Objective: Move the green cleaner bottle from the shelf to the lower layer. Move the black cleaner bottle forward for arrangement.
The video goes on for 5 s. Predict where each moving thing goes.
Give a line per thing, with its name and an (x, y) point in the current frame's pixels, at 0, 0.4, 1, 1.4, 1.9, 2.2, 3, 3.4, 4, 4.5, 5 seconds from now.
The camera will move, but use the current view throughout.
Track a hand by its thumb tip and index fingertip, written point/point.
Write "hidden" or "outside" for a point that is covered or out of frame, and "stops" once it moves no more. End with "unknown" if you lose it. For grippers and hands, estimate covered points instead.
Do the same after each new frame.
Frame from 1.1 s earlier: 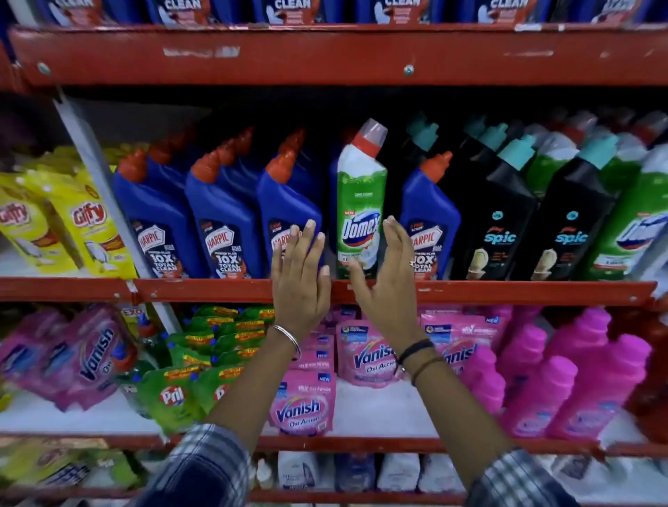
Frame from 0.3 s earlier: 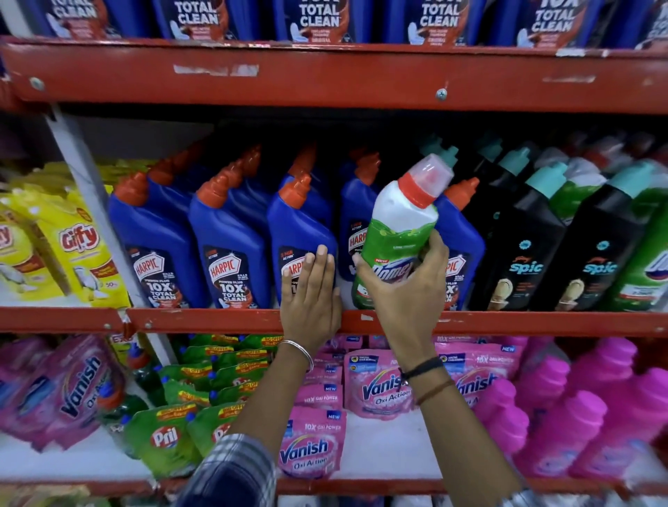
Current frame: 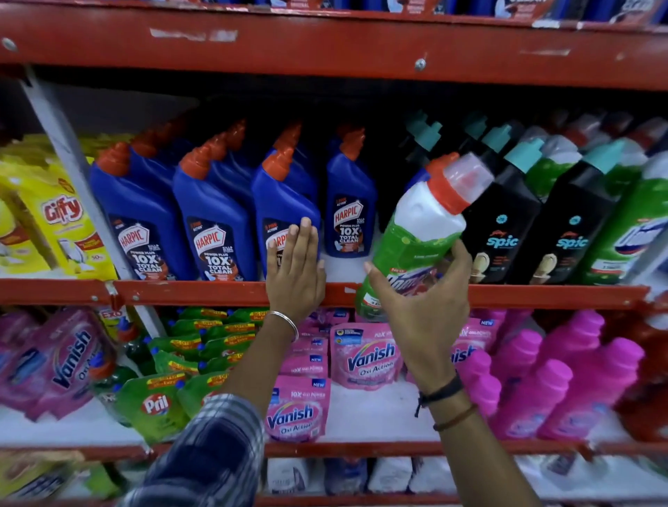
green and white Domex bottle: (420, 240) (400, 347) (392, 379) (389, 388) stops
blue Harpic bottle with orange cap: (431, 224) (431, 224) (431, 224) (431, 224) (428, 219) (400, 215) (362, 221) stops
black Spic bottle with teal cap: (572, 220) (572, 220) (572, 220) (572, 220) (572, 220) (572, 220) (572, 220) (572, 220) (575, 220) (602, 201) (448, 214)
right hand: (370, 262)/(443, 234) (370, 364)/(415, 339) (366, 397)/(404, 376) (401, 337)/(443, 327) (385, 253)/(456, 242) (365, 248)/(428, 227) (329, 252)/(394, 233) (517, 245)/(550, 240) (531, 237)/(600, 223) (533, 219)/(627, 207) (406, 225)/(480, 211)

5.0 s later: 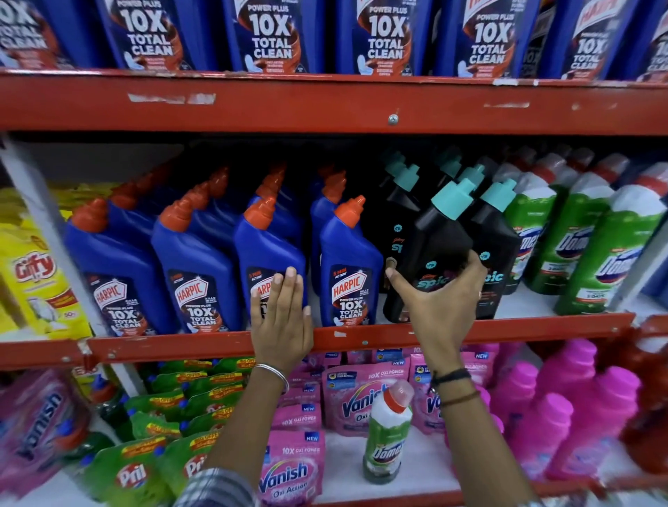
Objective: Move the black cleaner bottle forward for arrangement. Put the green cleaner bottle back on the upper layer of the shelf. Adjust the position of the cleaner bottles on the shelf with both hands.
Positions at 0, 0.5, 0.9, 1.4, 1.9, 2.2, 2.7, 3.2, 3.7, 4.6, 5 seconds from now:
green and white Domex bottle: (387, 433) (387, 433) (387, 433) (387, 433) (389, 425) (391, 425) (481, 359) (629, 228) (576, 236) (600, 242) (600, 242)
left hand: (305, 304)/(294, 271) (305, 304)/(294, 272) (305, 304)/(294, 273) (304, 302)/(294, 272) (301, 302)/(289, 273) (301, 302)/(289, 273) (303, 302)/(291, 271) (302, 303)/(291, 272) (302, 302)/(289, 271) (308, 297)/(290, 271) (358, 229)/(329, 200)
right hand: (391, 266)/(462, 248) (383, 272)/(455, 252) (384, 278)/(457, 257) (392, 326)/(441, 305) (360, 448)/(407, 422) (365, 448)/(400, 425) (438, 385)/(495, 355) (565, 252)/(649, 233) (527, 258)/(589, 237) (533, 243)/(570, 226) (407, 210)/(428, 192)

